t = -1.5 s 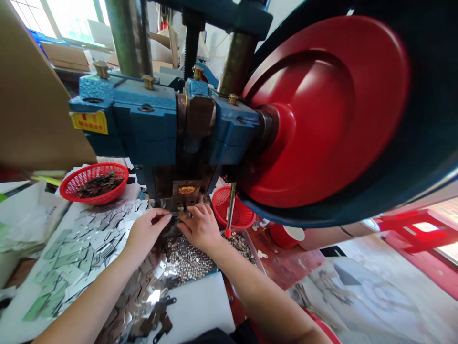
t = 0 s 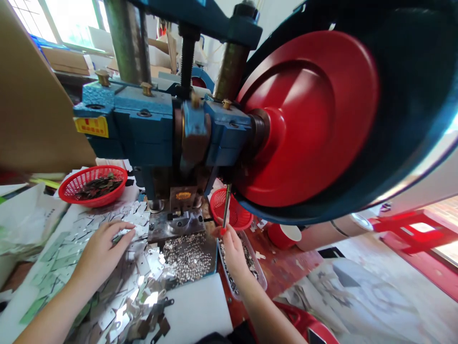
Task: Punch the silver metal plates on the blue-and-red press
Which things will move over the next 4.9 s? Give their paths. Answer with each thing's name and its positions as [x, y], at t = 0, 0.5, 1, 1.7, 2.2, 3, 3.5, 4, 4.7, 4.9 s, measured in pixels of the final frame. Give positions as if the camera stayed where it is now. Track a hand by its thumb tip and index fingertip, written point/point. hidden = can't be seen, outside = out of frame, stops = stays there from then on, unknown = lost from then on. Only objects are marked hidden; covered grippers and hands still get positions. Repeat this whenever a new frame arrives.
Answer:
silver metal plate: [182, 222] [191, 212] hidden hidden hidden hidden hidden hidden hidden hidden
small stack of silver metal plates: [119, 236] [123, 250] [117, 248] [101, 254] [119, 251] [144, 248] [157, 241] [167, 218] [142, 233] [149, 247]
silver metal plate: hidden hidden hidden hidden hidden [164, 245] [175, 237] [178, 215] stops
left hand: [132, 231]/[133, 228] [129, 250]/[133, 243] [125, 246]/[124, 245] [114, 249]/[112, 246] unknown
right hand: [229, 230]/[217, 221] [195, 209]/[196, 211] [172, 251]/[167, 251] [183, 263]/[183, 268] [220, 307]/[216, 313] [185, 219]/[182, 221] [186, 218]/[181, 220] [183, 214]/[180, 211] [236, 274]/[223, 271] [269, 325]/[253, 284]

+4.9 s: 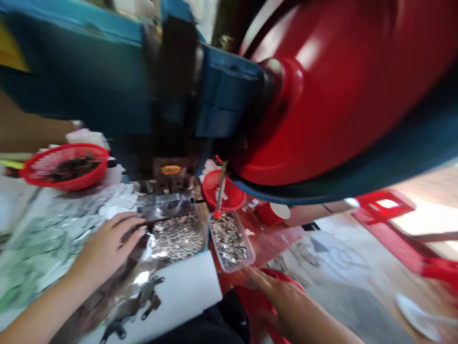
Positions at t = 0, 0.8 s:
small stack of silver metal plates: [132, 232] [151, 266]
left hand: [139, 232]/[142, 224] [175, 258]/[179, 253]
right hand: [254, 292]/[240, 259] [190, 271]/[209, 223]

